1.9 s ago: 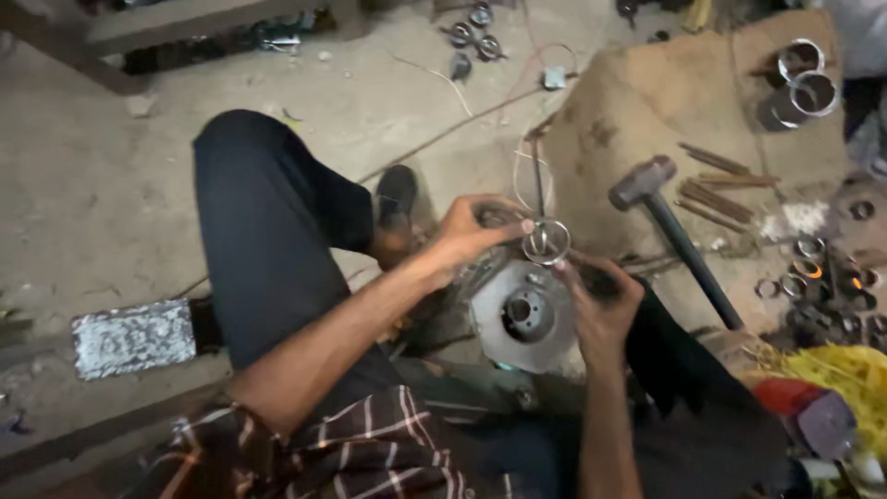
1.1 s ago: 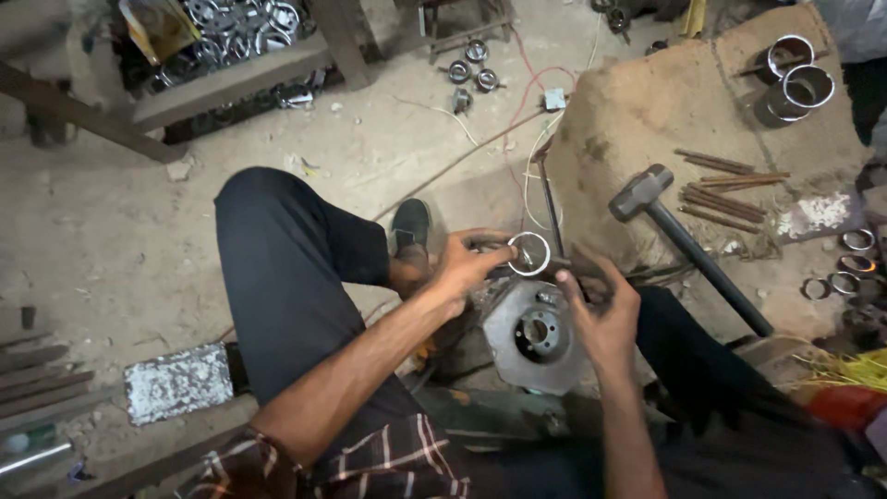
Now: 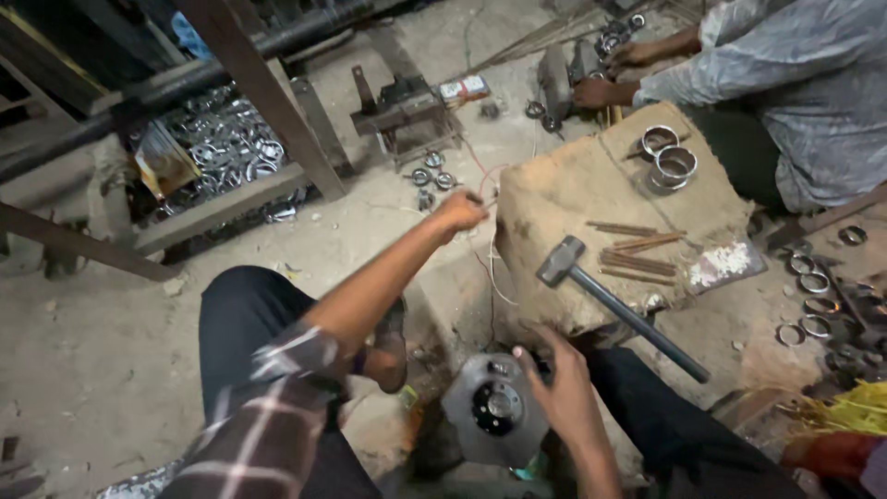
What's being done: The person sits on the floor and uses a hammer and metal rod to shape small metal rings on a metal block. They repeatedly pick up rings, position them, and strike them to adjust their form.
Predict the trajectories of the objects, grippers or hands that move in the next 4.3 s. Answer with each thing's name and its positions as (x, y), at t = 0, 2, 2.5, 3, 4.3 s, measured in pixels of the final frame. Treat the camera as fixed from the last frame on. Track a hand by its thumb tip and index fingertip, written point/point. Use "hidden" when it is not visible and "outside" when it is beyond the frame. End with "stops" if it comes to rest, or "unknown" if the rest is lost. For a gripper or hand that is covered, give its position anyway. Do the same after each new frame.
wide shiny metal ring: (675, 165) hidden hidden hidden (519, 326)
left hand: (497, 211)/(488, 198) (508, 363)/(493, 342) (510, 361)/(495, 330) (500, 311)/(494, 279) (501, 332)/(509, 319)

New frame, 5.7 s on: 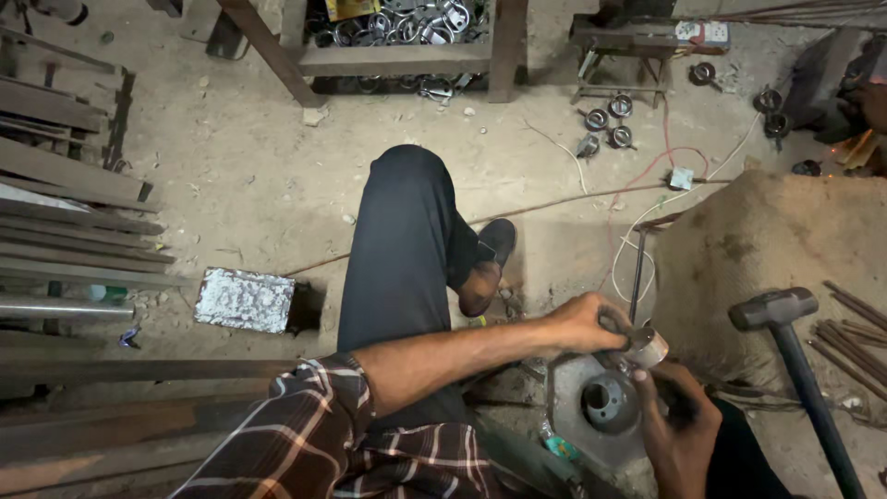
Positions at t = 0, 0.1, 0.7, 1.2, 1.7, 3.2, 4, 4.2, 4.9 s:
wide shiny metal ring: (646, 348) (647, 348) (641, 352) (638, 337) (643, 326) (650, 349) (639, 363) (637, 360) (641, 349)
left hand: (624, 346)/(627, 336) (623, 348)/(631, 338) (625, 349)/(631, 341) (620, 337)/(638, 328) (626, 325)/(622, 316) (628, 338)/(642, 326) (628, 352)/(631, 343) (625, 353)/(631, 343) (632, 343)/(628, 329)
right hand: (640, 376)/(646, 373) (640, 375)/(647, 374) (640, 381)/(645, 371) (671, 385)/(677, 375) (645, 387)/(652, 358) (644, 382)/(646, 374) (627, 395)/(634, 374) (631, 392)/(640, 381) (638, 382)/(646, 376)

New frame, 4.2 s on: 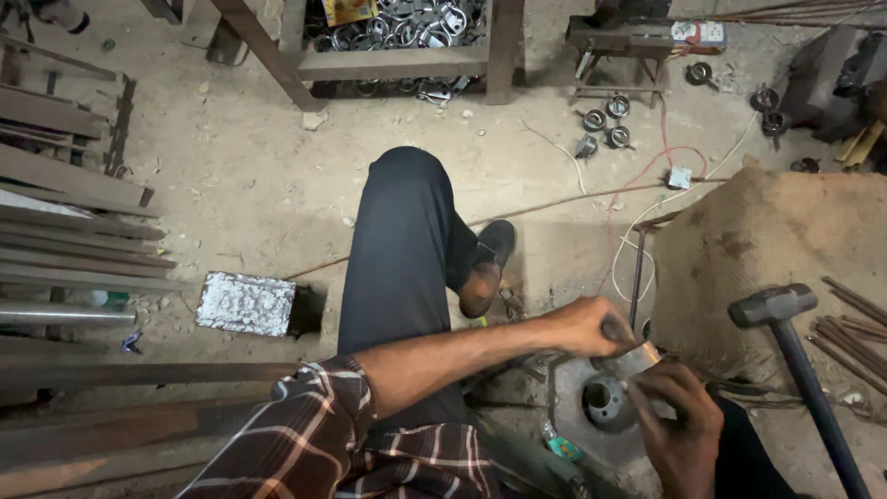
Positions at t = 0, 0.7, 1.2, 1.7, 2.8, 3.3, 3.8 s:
wide shiny metal ring: (636, 359) (640, 348) (642, 340) (641, 354) stops
left hand: (625, 352)/(630, 342) (631, 342)/(627, 329) (622, 336)/(627, 330) (619, 348)/(626, 346) (633, 338)/(644, 327) (633, 338)/(646, 326) (616, 335)/(636, 328)
right hand: (631, 391)/(639, 380) (638, 381)/(645, 374) (662, 384)/(689, 380) (628, 379)/(640, 374) (639, 386)/(646, 377) (640, 382)/(653, 378) (630, 386)/(643, 380)

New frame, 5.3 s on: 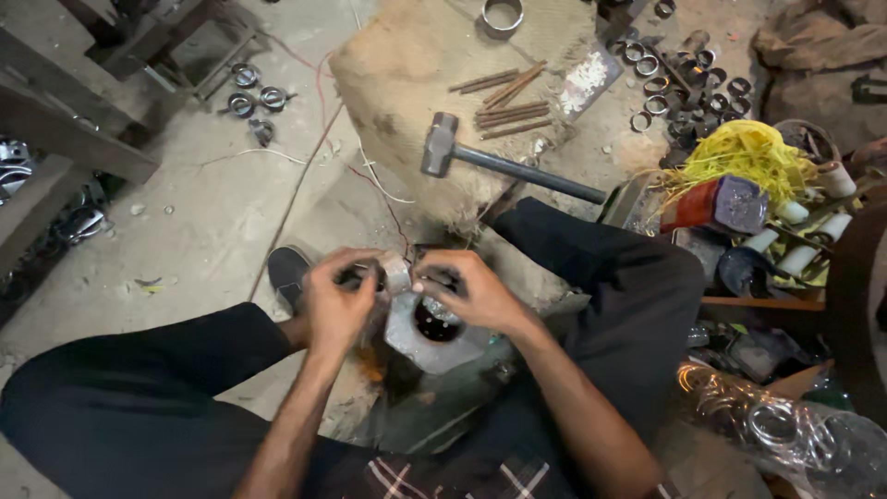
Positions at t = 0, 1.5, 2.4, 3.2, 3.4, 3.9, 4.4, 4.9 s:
wide shiny metal ring: (396, 274) (407, 261) (410, 238) (412, 267) (388, 247) (366, 240) (425, 267) (430, 255)
left hand: (373, 272)/(380, 256) (413, 279)/(382, 250) (405, 249)/(395, 227) (407, 265)/(412, 258) (361, 244)/(386, 229) (335, 242)/(368, 229) (419, 266)/(425, 253) (416, 265)/(425, 249)
right hand: (416, 290)/(417, 279) (438, 279)/(437, 262) (433, 263)/(436, 255) (452, 264)/(456, 247) (462, 252)/(467, 249) (424, 278)/(410, 253) (449, 260)/(447, 239) (445, 244)/(452, 246)

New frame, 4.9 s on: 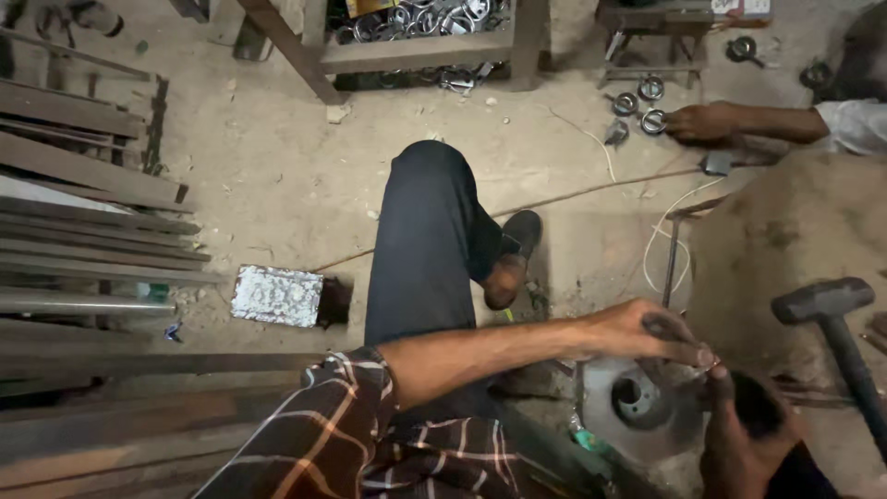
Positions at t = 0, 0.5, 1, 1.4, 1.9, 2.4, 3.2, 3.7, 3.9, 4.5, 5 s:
wide shiny metal ring: (697, 363) (698, 353) (694, 367) (692, 351) (699, 376) (708, 385) (689, 370) (682, 369) (678, 366) (678, 363) (683, 374)
left hand: (695, 362)/(695, 354) (690, 360)/(685, 339) (692, 378)/(680, 356) (691, 350)/(683, 328) (680, 404)/(724, 371) (687, 415)/(741, 371) (680, 355)/(688, 342) (678, 351)/(682, 343) (670, 347)/(680, 341) (669, 351)/(674, 345) (682, 348)/(693, 339)
right hand: (718, 371)/(717, 377) (710, 365)/(724, 357) (705, 369)/(710, 378) (710, 367)/(718, 373) (702, 383)/(710, 372) (707, 388)/(713, 370) (699, 381)/(702, 377) (690, 386)/(697, 375) (693, 377)/(696, 367) (690, 376)/(687, 371) (680, 381)/(684, 366)

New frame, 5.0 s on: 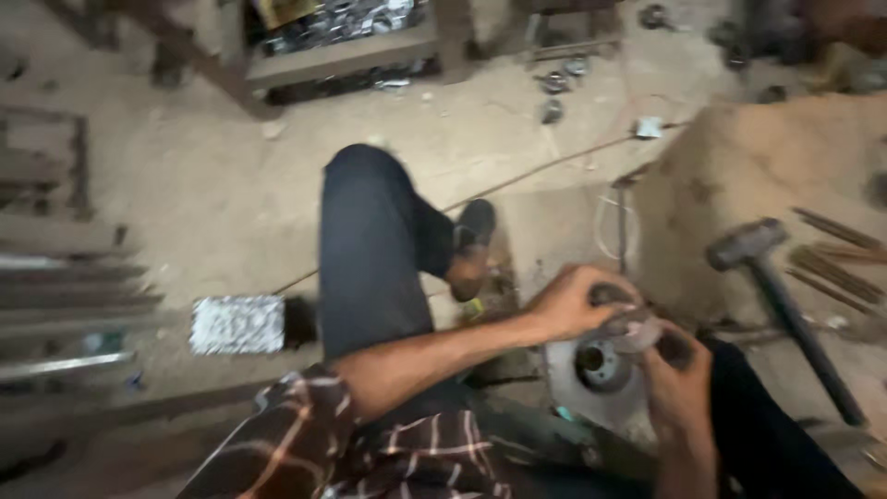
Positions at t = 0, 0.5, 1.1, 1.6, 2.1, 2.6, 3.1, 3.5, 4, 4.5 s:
wide shiny metal ring: (633, 331) (635, 333) (637, 322) (634, 327) (627, 324) (631, 322) (630, 327) (633, 310) (639, 329) (632, 330)
left hand: (627, 307)/(636, 297) (629, 314)/(639, 301) (628, 308)/(636, 293) (618, 308)/(628, 295) (616, 309)/(624, 297) (615, 305)/(620, 292) (619, 313)/(624, 300) (613, 291)/(617, 279) (625, 309)/(638, 294) (621, 305)/(637, 293)

